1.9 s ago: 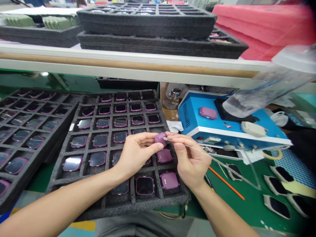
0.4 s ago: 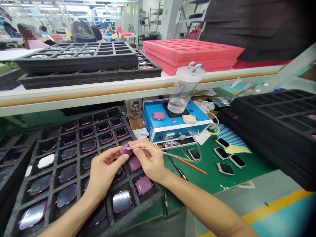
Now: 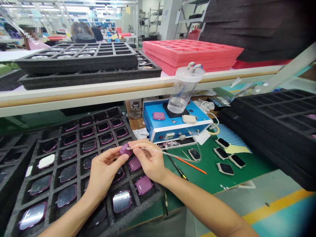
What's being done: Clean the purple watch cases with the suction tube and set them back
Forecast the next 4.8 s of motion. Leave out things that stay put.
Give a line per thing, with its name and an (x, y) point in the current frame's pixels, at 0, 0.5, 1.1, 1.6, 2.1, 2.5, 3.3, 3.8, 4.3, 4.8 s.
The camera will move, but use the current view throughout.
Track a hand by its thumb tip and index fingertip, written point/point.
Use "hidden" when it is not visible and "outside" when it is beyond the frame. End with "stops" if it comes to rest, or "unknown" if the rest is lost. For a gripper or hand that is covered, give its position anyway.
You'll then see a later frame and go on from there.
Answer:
purple watch case: (121, 132) (121, 132) (121, 132) (121, 132) (121, 132) (122, 139) (123, 155) (127, 154) stops
clear suction tube: (173, 155) (172, 156) (172, 156) (173, 157) (178, 159) (177, 150) (173, 158) (167, 159) (165, 158) (164, 158)
left hand: (131, 155)/(125, 147) (131, 156)/(126, 148) (132, 155)/(126, 148) (132, 155)/(126, 148) (126, 148)/(132, 145) (123, 136)/(124, 133) (124, 155)/(125, 146) (129, 158)/(130, 146) stops
right hand: (135, 149)/(131, 150) (136, 150)/(131, 151) (135, 150)/(131, 151) (135, 150)/(131, 151) (148, 147)/(143, 146) (147, 145)/(143, 143) (141, 152)/(136, 149) (138, 155)/(133, 153) stops

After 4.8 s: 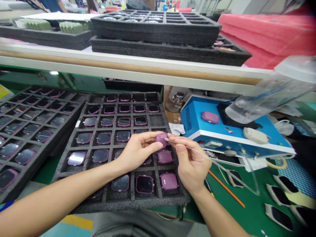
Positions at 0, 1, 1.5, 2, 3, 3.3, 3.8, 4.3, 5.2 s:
purple watch case: (161, 140) (163, 136) (162, 137) (162, 137) (157, 118) stops
purple watch case: (153, 108) (153, 108) (153, 108) (153, 108) hidden hidden (156, 118) (165, 138) (164, 139)
clear suction tube: (218, 163) (229, 166) (228, 167) (229, 167) (230, 170) (230, 162) (232, 165) (227, 164) (223, 162)
left hand: (167, 145)/(167, 133) (169, 142)/(166, 129) (168, 142)/(165, 130) (169, 142)/(165, 130) (158, 114)/(162, 116) (155, 108)/(155, 105) (154, 115)/(157, 114) (165, 138)/(167, 132) (165, 140)/(167, 132)
right hand: (178, 146)/(173, 142) (178, 141)/(174, 138) (177, 141)/(174, 139) (177, 141)/(175, 138) (183, 143)/(180, 139) (186, 141)/(182, 137) (187, 141)/(181, 137) (183, 141)/(178, 138) (182, 142)/(177, 139)

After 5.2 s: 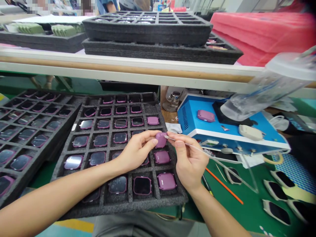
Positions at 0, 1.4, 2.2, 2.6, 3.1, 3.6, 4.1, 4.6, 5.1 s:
purple watch case: (160, 140) (167, 136) (169, 136) (160, 134) (151, 134) (138, 138) (141, 111) (153, 114) (154, 116)
clear suction tube: (217, 161) (221, 161) (222, 160) (217, 181) (217, 170) (212, 170) (203, 169) (200, 170) (204, 171)
left hand: (160, 141)/(163, 133) (164, 138)/(162, 131) (165, 138)/(163, 131) (159, 134)/(158, 129) (154, 135)/(158, 127) (145, 139)/(149, 133) (149, 120)/(147, 116) (156, 117)/(154, 113) (159, 118)/(155, 116)
right hand: (177, 142)/(172, 140) (178, 138)/(174, 136) (177, 138)/(172, 136) (165, 138)/(167, 128) (159, 137)/(156, 135) (150, 137)/(150, 140) (153, 147)/(153, 152) (159, 125)/(156, 126) (161, 124)/(157, 127)

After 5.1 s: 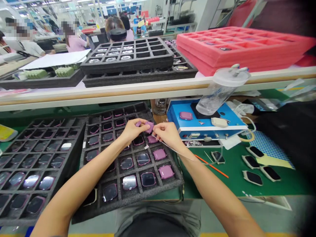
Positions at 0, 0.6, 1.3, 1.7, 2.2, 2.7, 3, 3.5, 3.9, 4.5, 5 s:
purple watch case: (148, 126) (138, 121) (141, 133) (145, 134) (146, 135) (143, 131) (146, 129) (150, 132) stops
clear suction tube: (190, 159) (194, 174) (194, 174) (194, 174) (233, 186) (204, 158) (190, 144) (183, 141) stops
left hand: (152, 126)/(149, 125) (148, 119)/(144, 121) (144, 128)/(145, 131) (149, 131)/(148, 133) (153, 131)/(149, 134) (144, 131)/(145, 129) (146, 131)/(144, 126) (152, 135)/(151, 128) stops
right hand: (155, 130)/(152, 133) (158, 133)/(157, 135) (151, 138)/(149, 141) (148, 140)/(151, 136) (189, 157)/(183, 159) unknown

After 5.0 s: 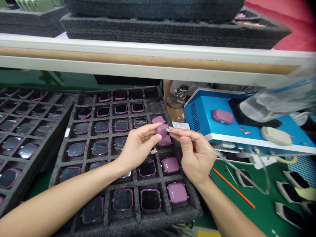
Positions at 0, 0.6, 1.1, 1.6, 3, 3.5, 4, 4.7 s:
purple watch case: (162, 131) (164, 128) (163, 127) (164, 127) (162, 125) (159, 132) (156, 140) (156, 145)
clear suction tube: (225, 160) (228, 157) (232, 160) (230, 160) (220, 213) stops
orange stick: (234, 188) (234, 188) (234, 188) (234, 188) (234, 188) (234, 183) (223, 180) (194, 169)
left hand: (165, 137)/(164, 124) (168, 134)/(163, 121) (169, 133)/(162, 121) (169, 133)/(162, 121) (173, 135)/(168, 122) (157, 125)/(169, 124) (152, 131)/(171, 138) (154, 135)/(172, 144)
right hand: (182, 138)/(177, 134) (182, 134)/(176, 131) (182, 133)/(176, 129) (182, 134)/(176, 129) (227, 187)/(226, 187) (238, 186)/(233, 188) unknown

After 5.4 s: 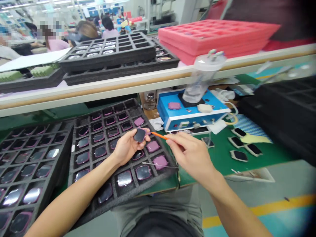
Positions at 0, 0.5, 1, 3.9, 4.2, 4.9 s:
purple watch case: (140, 136) (133, 124) outside hidden hidden hidden
orange stick: (166, 139) (208, 148) hidden hidden hidden hidden
left hand: (135, 129)/(146, 131) (135, 118)/(135, 118) outside (155, 158)/(154, 145) (135, 147)/(139, 135) (131, 130)/(133, 128)
right hand: (175, 140)/(169, 138) (210, 148)/(202, 144) unknown

